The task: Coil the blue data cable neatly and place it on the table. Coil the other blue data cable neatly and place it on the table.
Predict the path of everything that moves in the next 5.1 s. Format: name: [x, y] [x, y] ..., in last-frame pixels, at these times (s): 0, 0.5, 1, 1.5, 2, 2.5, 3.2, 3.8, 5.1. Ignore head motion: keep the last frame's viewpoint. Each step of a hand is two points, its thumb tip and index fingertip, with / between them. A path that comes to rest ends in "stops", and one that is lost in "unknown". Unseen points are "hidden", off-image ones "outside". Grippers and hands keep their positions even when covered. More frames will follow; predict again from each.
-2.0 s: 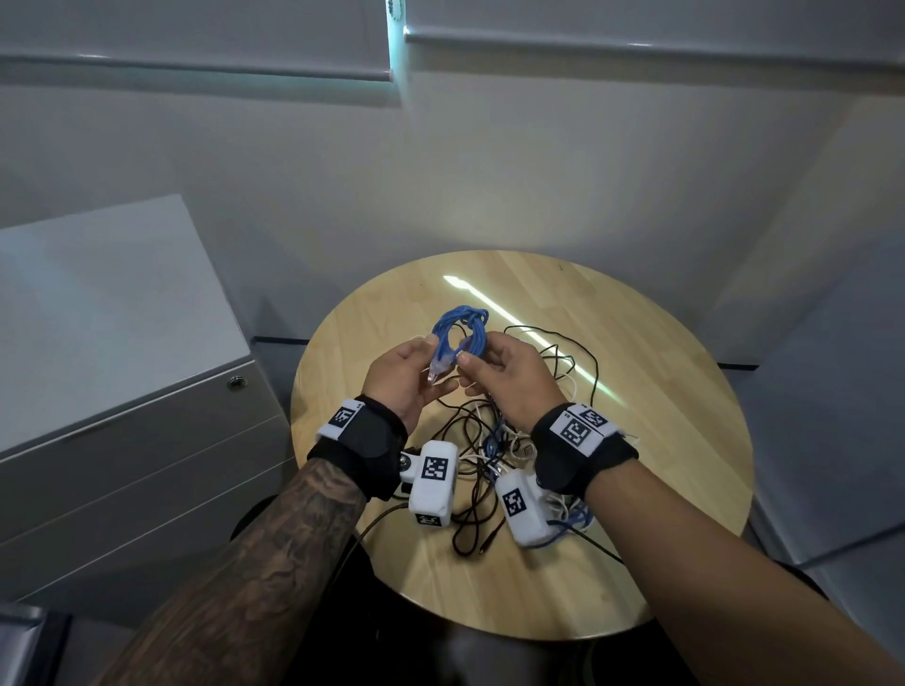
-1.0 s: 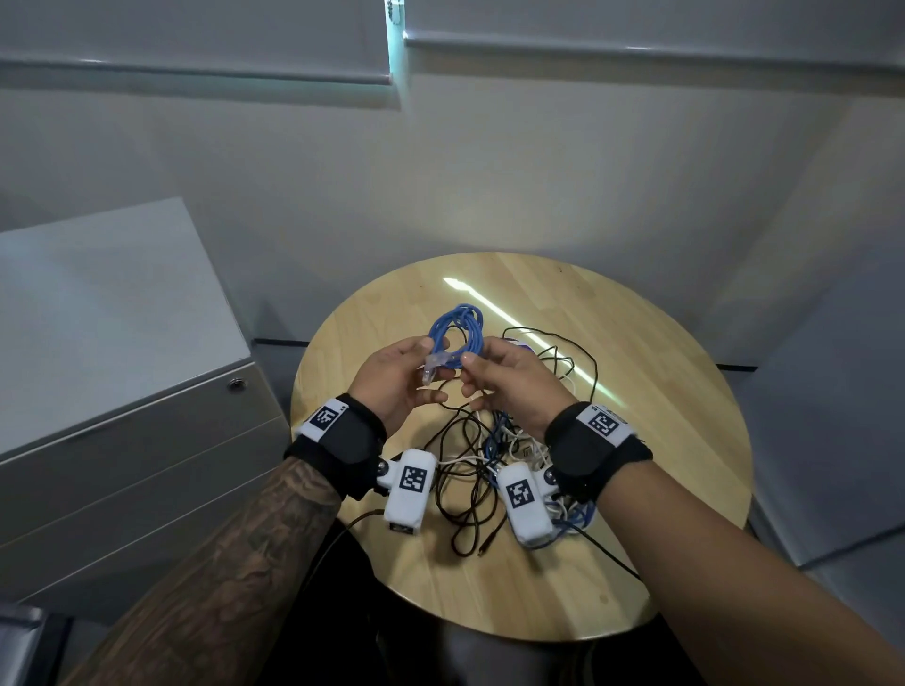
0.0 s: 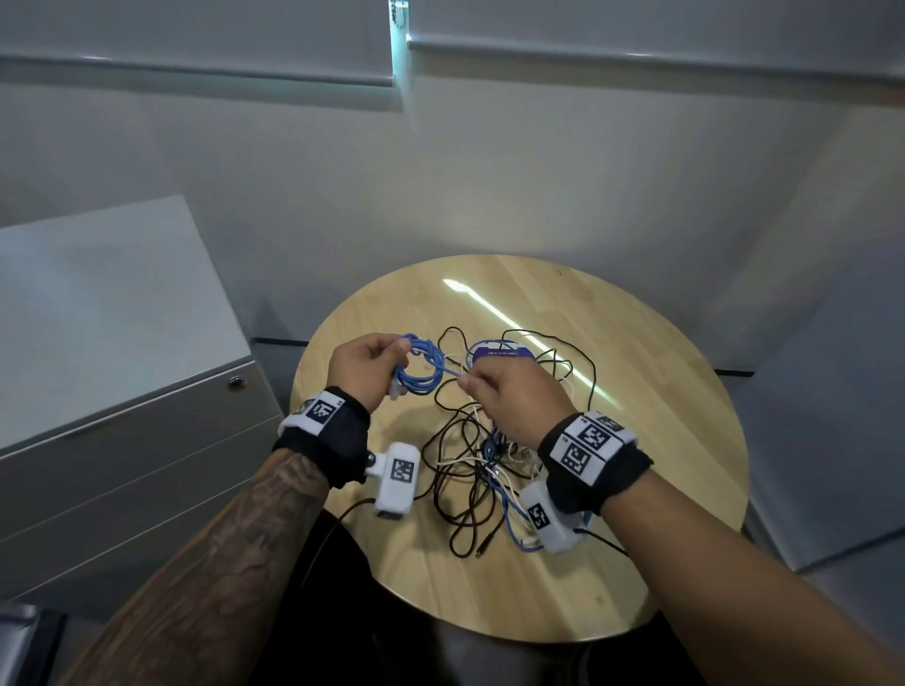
blue data cable: [420, 365] [459, 372] [453, 365] [376, 402] stops
blue data cable: [493, 453] [493, 453] [493, 453] [502, 469] [500, 443] [545, 423] [578, 284] [694, 227] [688, 309]
left hand: [403, 341]/[410, 347] [442, 350]/[450, 341] [432, 370]/[445, 367] [356, 408]/[362, 405] [341, 366]/[342, 382] [532, 422]/[533, 418] [562, 267]/[572, 261] [552, 339]/[561, 343] [520, 337]/[525, 348]
right hand: [463, 374]/[477, 393] [454, 371]/[460, 378] [461, 367]/[452, 364] [487, 460]/[512, 466] [511, 446]/[522, 455] [549, 336]/[551, 350] [541, 332]/[546, 349] [679, 180]/[655, 216] [650, 255]/[674, 257]

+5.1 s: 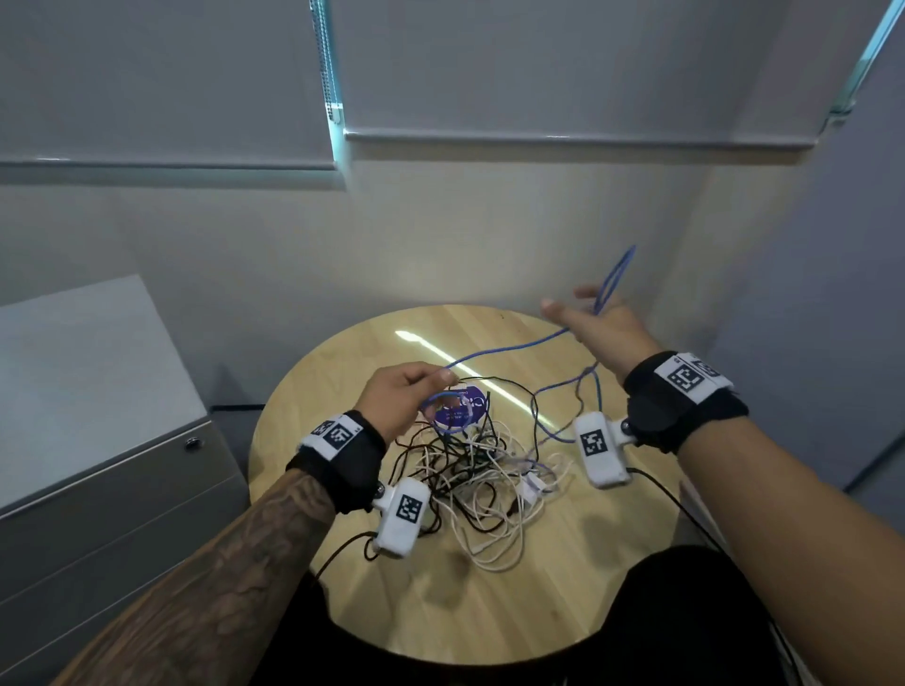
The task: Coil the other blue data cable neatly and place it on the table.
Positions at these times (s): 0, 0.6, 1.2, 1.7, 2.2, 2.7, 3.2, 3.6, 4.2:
blue data cable: [566, 335] [508, 370] [518, 359] [526, 450] [475, 457] [441, 462] [473, 409] [458, 431] [515, 433]
left hand: [449, 373]/[455, 382] [463, 371]/[472, 385] [447, 394]/[449, 417] [404, 411]/[414, 403] [456, 466]/[466, 485] [399, 394]/[412, 390] [460, 416]/[481, 424] [424, 388]/[435, 384] [496, 417]/[491, 446]
right hand: [543, 297]/[566, 296] [491, 337]/[500, 357] [541, 329]/[544, 352] [444, 492]/[455, 500] [486, 444]/[482, 439] [454, 489]/[468, 509] [502, 389]/[497, 398] [472, 469]/[491, 488] [519, 409]/[499, 383]

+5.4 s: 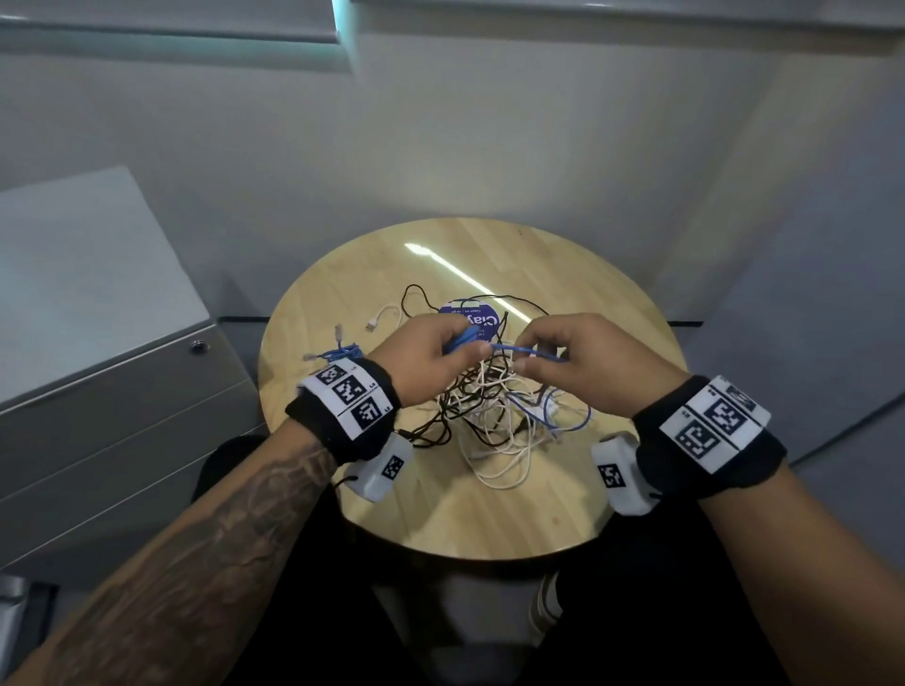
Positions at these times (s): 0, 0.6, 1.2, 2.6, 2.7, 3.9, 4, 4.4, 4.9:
blue data cable: [495, 348] [469, 310] [366, 273] [462, 278] [453, 286] [489, 324] [483, 321] [434, 262] [484, 305]
left hand: [487, 345]/[456, 362] [447, 282]/[458, 291] [328, 237]/[341, 222] [452, 273]/[454, 296] [445, 280]/[441, 305] [488, 303]/[500, 331] [492, 303]/[498, 333] [408, 227]/[428, 216] [492, 322]/[478, 333]
right hand: [512, 361]/[520, 365] [528, 357]/[490, 351] [490, 365]/[487, 360] [525, 309]/[535, 345] [533, 297]/[543, 341] [515, 296]/[512, 293] [515, 286]/[510, 278] [481, 334]/[476, 343] [498, 323]/[487, 329]

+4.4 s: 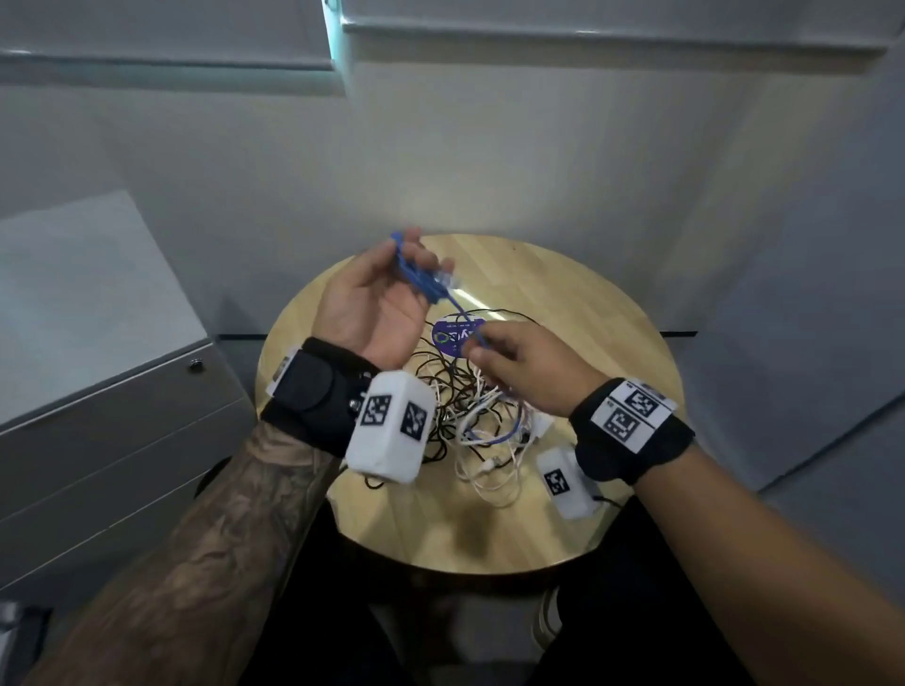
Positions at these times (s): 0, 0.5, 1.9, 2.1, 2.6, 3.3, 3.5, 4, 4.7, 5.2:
blue data cable: [424, 280] [474, 321] [394, 211] [393, 237] [418, 243] [459, 298] [457, 293] [473, 307] [459, 339] [476, 342]
left hand: [398, 246]/[417, 236] [483, 337]/[470, 348] [404, 202]/[389, 232] [401, 228]/[384, 256] [415, 253]/[416, 261] [454, 263]/[434, 302] [438, 252]/[426, 295] [461, 269]/[456, 310] [457, 277]/[466, 326] [468, 308]/[468, 341]
right hand: [472, 349]/[468, 358] [489, 338]/[478, 344] [534, 329]/[532, 358] [540, 344]/[535, 371] [550, 351]/[549, 364] [494, 279]/[476, 289] [465, 324]/[465, 316] [464, 339]/[462, 331] [474, 324]/[479, 333] [522, 240]/[520, 267]

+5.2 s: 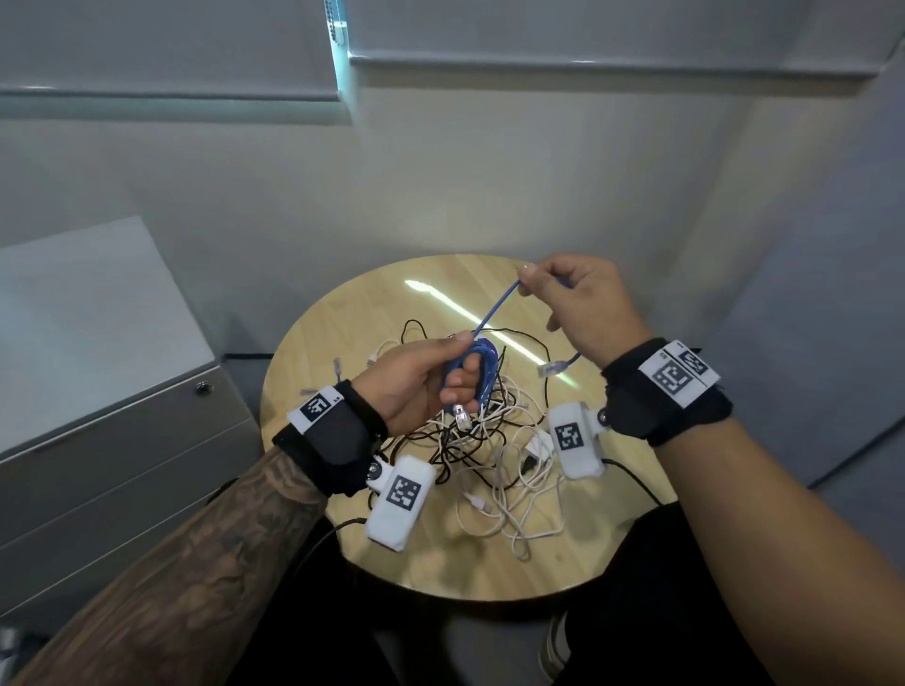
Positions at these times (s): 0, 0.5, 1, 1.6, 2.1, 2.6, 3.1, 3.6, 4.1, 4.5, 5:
blue data cable: [479, 365] [478, 329] [471, 348] [445, 372] [454, 396] [469, 409] [482, 411] [478, 421] [479, 425] [459, 404] [472, 406]
left hand: [471, 332]/[471, 365] [458, 299]/[461, 333] [456, 317]/[459, 348] [428, 340]/[435, 356] [436, 362]/[442, 383] [453, 382]/[457, 398] [466, 387]/[475, 407] [486, 407]/[483, 418] [474, 400]/[462, 415] [444, 373]/[442, 401] [463, 383]/[477, 405]
right hand: [523, 266]/[522, 292] [469, 350]/[466, 348] [483, 325]/[478, 364] [496, 391]/[487, 389] [494, 385]/[490, 375] [474, 386]/[470, 386] [479, 387]/[469, 404] [498, 363]/[477, 383] [567, 335]/[563, 341] [489, 395]/[480, 398] [458, 429]/[473, 376]

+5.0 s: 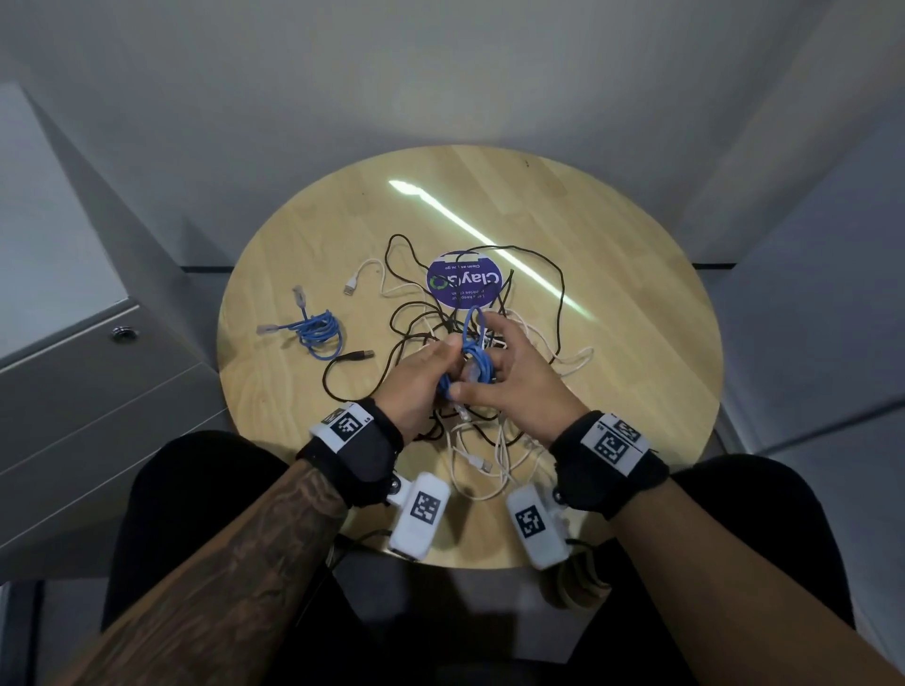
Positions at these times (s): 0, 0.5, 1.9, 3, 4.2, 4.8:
blue data cable: [471, 361] [465, 367] [472, 358] [460, 357] [457, 341] [275, 375]
left hand: [460, 332]/[478, 362] [474, 344]/[465, 363] [456, 326]/[473, 347] [450, 333]/[464, 320] [447, 318]/[453, 323] [265, 360]/[259, 359]
right hand: [453, 390]/[473, 319] [488, 329]/[491, 349] [552, 295]/[538, 310] [480, 350]/[461, 346] [497, 332]/[479, 331] [503, 340]/[493, 333]

